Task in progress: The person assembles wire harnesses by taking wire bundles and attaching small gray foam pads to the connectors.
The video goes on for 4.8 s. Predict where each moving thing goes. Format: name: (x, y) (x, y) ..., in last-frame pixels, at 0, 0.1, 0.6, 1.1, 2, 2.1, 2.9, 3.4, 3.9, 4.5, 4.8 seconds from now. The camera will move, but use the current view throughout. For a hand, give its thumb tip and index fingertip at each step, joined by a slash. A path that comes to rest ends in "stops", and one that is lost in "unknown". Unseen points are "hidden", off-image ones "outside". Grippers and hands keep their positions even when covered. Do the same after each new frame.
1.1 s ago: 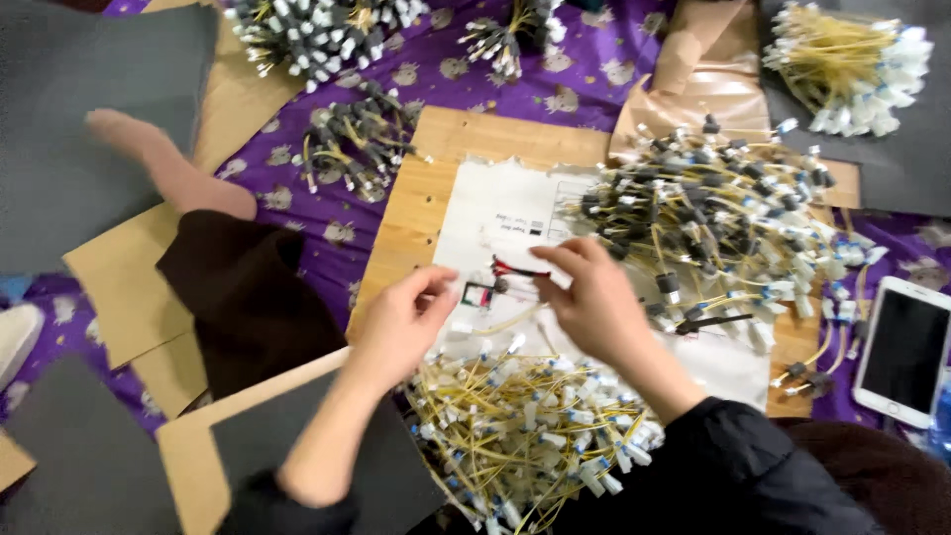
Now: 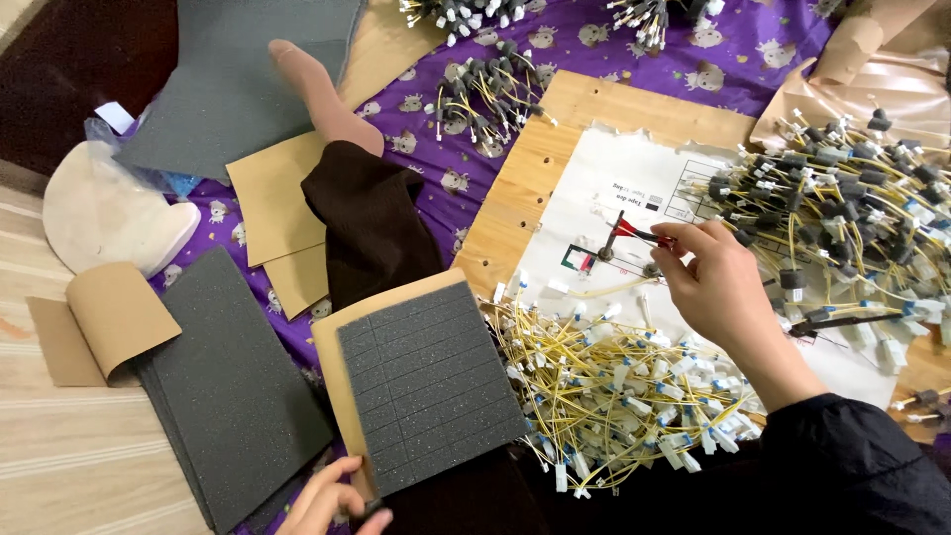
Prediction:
small gray foam pad: (371, 511) (365, 525) (608, 275) (633, 257) (633, 269) (633, 270) (639, 266) (620, 280) (642, 290) hidden hidden
yellow wire with white connectors: (621, 287) (621, 287) (640, 281) (646, 260) (641, 269) (640, 270) (651, 268) (625, 285) (645, 291) hidden hidden
left hand: (386, 516)/(362, 522) (372, 534)/outside (605, 289)/(607, 283) (639, 259)/(635, 260) (641, 245)/(628, 267) (634, 250)/(622, 274) (643, 284)/(645, 251) (598, 240)/(622, 232) (653, 312)/(664, 234) (634, 292)/(635, 291) (616, 301)/(613, 304)
right hand: (660, 252)/(654, 234) (661, 252)/(654, 234) (657, 251)/(649, 244) (658, 258)/(646, 246) (653, 270)/(639, 251) (651, 271)/(640, 251) (667, 274)/(665, 274) (657, 286)/(644, 268) (660, 288)/(657, 298) (845, 221)/(839, 222) (791, 247)/(763, 229)

